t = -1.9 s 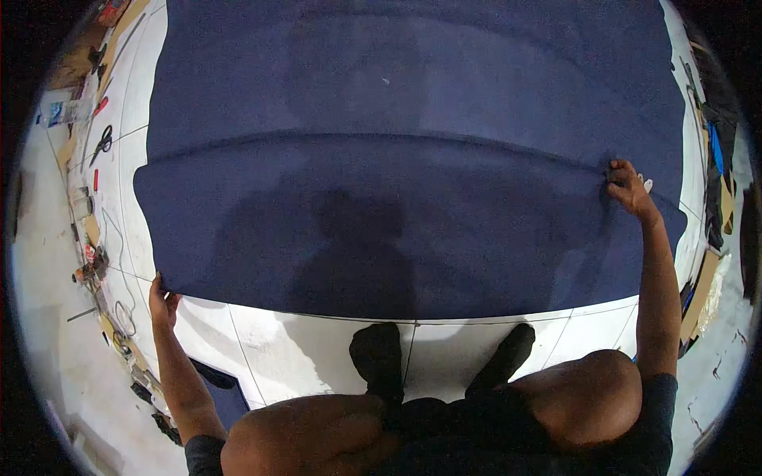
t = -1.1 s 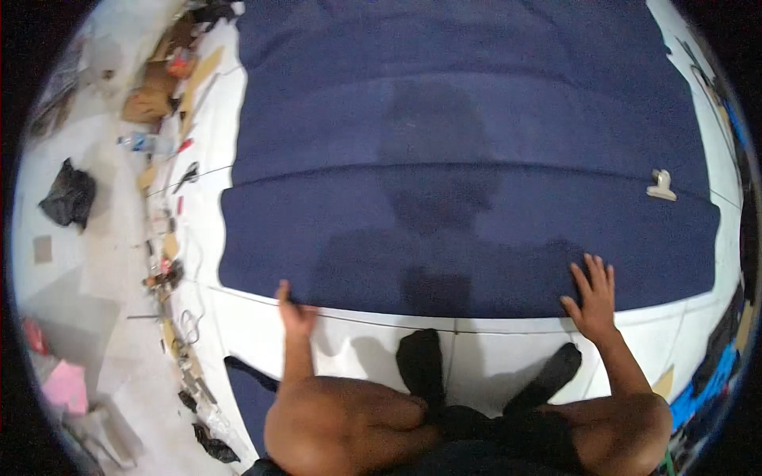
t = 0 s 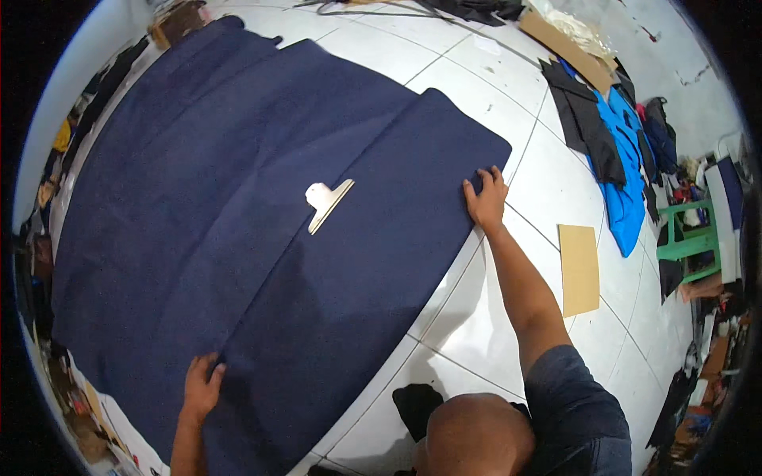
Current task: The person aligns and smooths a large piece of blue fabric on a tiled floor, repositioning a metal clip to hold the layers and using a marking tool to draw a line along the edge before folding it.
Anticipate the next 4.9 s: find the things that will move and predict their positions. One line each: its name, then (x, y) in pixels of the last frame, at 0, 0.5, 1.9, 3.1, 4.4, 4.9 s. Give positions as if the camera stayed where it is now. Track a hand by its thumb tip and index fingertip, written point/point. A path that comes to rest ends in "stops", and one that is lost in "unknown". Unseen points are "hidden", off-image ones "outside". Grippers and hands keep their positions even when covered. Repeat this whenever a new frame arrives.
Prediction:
large navy blue fabric: (256, 226) (258, 210) (264, 245) stops
large metal bulldog clip: (326, 202) (326, 202) (326, 216) (416, 384) hidden hidden
left hand: (220, 368)/(213, 354) (249, 326)/(241, 320) (253, 331)/(237, 316) (286, 416)/(258, 397) (196, 462)/(185, 469) (197, 454)/(186, 463)
right hand: (466, 180)/(480, 168) (498, 140)/(508, 147) (283, 201)/(301, 195) (335, 374)/(314, 344) (347, 359)/(329, 328) (339, 365)/(318, 337)

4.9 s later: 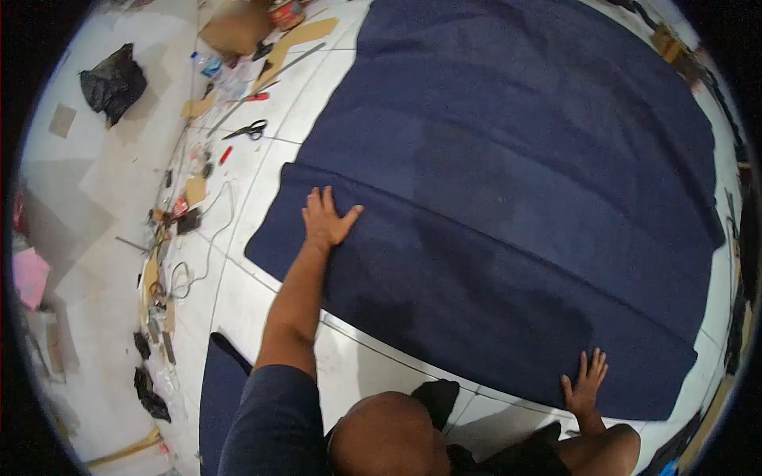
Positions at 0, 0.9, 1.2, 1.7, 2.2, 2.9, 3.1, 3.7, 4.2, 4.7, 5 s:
large navy blue fabric: (506, 190) (564, 243) (564, 240) (558, 238) (560, 228) (638, 273) (630, 242) (615, 203) (579, 168) (519, 181) (513, 191)
large metal bulldog clip: hidden (590, 434) (592, 438) (590, 428) (600, 413) (680, 396) (665, 297) stops
left hand: (358, 206)/(322, 185) (337, 297)/(339, 305) (336, 296)/(340, 300) (327, 293)/(336, 293) (329, 293)/(335, 292) (271, 227)/(278, 232) (362, 207)/(348, 216) (423, 268)/(412, 242) (343, 240)/(349, 250) (296, 268)/(307, 274) (254, 247)/(259, 251)
right hand: (564, 371)/(584, 348) (584, 441)/(599, 433) (588, 436)/(593, 434) (586, 437)/(579, 436) (609, 421)/(598, 420) (691, 392)/(684, 393) (681, 353)/(677, 357) (622, 346)/(634, 339) (638, 359)/(629, 356) (634, 382)/(647, 382) (638, 322)/(647, 297)

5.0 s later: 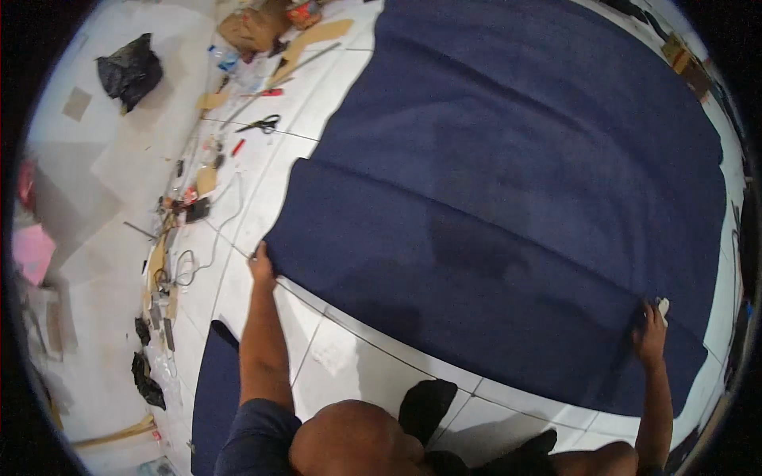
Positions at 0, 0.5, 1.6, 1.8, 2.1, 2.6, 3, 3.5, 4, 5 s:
large navy blue fabric: (518, 190) (512, 203) (520, 184) (520, 184) (520, 184) (520, 184) (520, 184) (554, 249) (559, 245) (635, 247)
large metal bulldog clip: (662, 311) (662, 311) (662, 311) (662, 311) (662, 311) (659, 318) (620, 424) (597, 443) (622, 421) (687, 298)
left hand: (261, 237)/(265, 242) (262, 242)/(264, 252) (434, 327)/(425, 293) (431, 323)/(417, 290) (425, 317)/(412, 287) (438, 331)/(426, 296) (444, 334)/(432, 300) (326, 293)/(318, 291) (326, 289)/(331, 295) (357, 161)/(340, 161)
right hand: (640, 329)/(650, 303) (641, 306)/(642, 303) (596, 387)/(616, 370) (656, 383)/(667, 382) (653, 310)/(666, 298) (670, 291)/(669, 291) (628, 411)/(627, 411) (594, 450)/(580, 455) (613, 428)/(598, 427) (697, 359)/(688, 364)

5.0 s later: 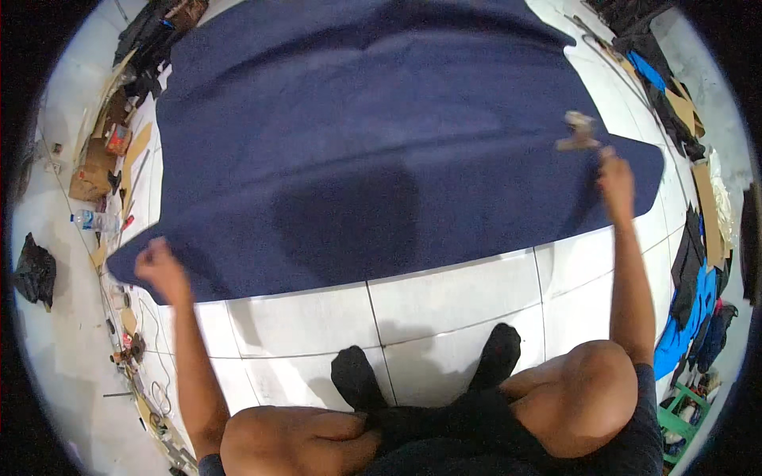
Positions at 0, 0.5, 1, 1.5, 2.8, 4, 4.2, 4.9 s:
large navy blue fabric: (375, 131) (375, 102) (336, 104) (288, 151) (296, 179) (508, 124) (523, 131) (527, 137)
left hand: (167, 243)/(164, 249) (277, 261)/(258, 249) (236, 281)/(244, 277) (195, 320)/(203, 324) (187, 343)/(193, 352) (298, 222)/(292, 212) (408, 182)/(400, 170) (434, 186)/(428, 175)
right hand: (604, 159)/(602, 171) (509, 209)/(524, 199) (556, 208)/(549, 209) (577, 219)/(590, 200) (509, 181)/(504, 160) (616, 232)/(608, 249) (629, 230)/(628, 247) (647, 229)/(639, 241)

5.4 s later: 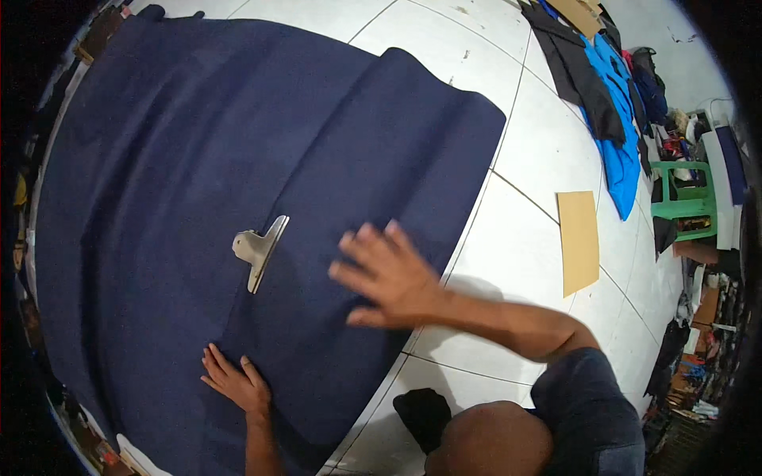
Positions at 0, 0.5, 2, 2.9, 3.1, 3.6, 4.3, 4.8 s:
large navy blue fabric: (244, 214) (220, 215) (209, 238) (209, 238) (209, 238) (206, 238) (189, 307) (183, 391)
large metal bulldog clip: (261, 250) (261, 250) (265, 261) (477, 342) stops
right hand: (360, 303)/(350, 255) (447, 111)/(464, 96) (232, 253)/(240, 239) (371, 357)/(359, 325) (332, 302)/(320, 256) (482, 123)/(503, 126) (430, 249)/(437, 248) (446, 190)/(445, 192)

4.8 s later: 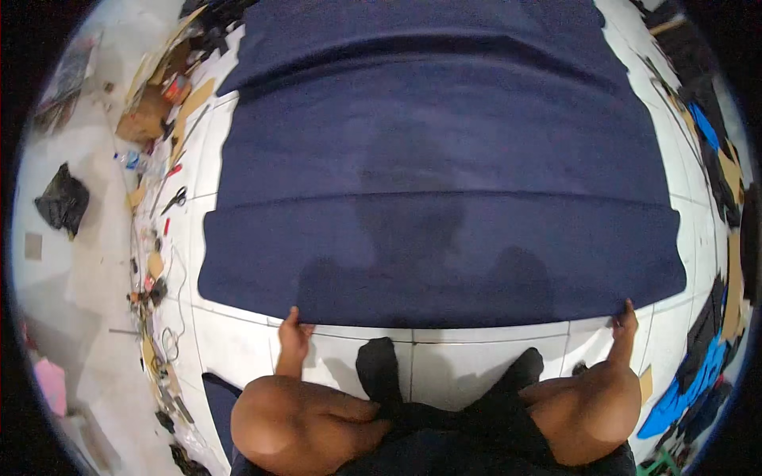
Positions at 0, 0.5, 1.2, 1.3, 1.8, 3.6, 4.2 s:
large navy blue fabric: (431, 155) (376, 149) (411, 148) (413, 150) (373, 156) (516, 141) (516, 141)
left hand: (293, 304)/(301, 304) (220, 296)/(232, 295) (204, 289)/(214, 293) (202, 287)/(212, 290) (213, 292)/(207, 303) (352, 266)/(335, 236) (294, 270)/(277, 259)
right hand: (627, 296)/(622, 297) (575, 217)/(570, 189) (558, 203)/(560, 193) (555, 207)/(556, 197) (554, 207)/(554, 192) (621, 303)/(636, 297) (585, 371)/(593, 378)

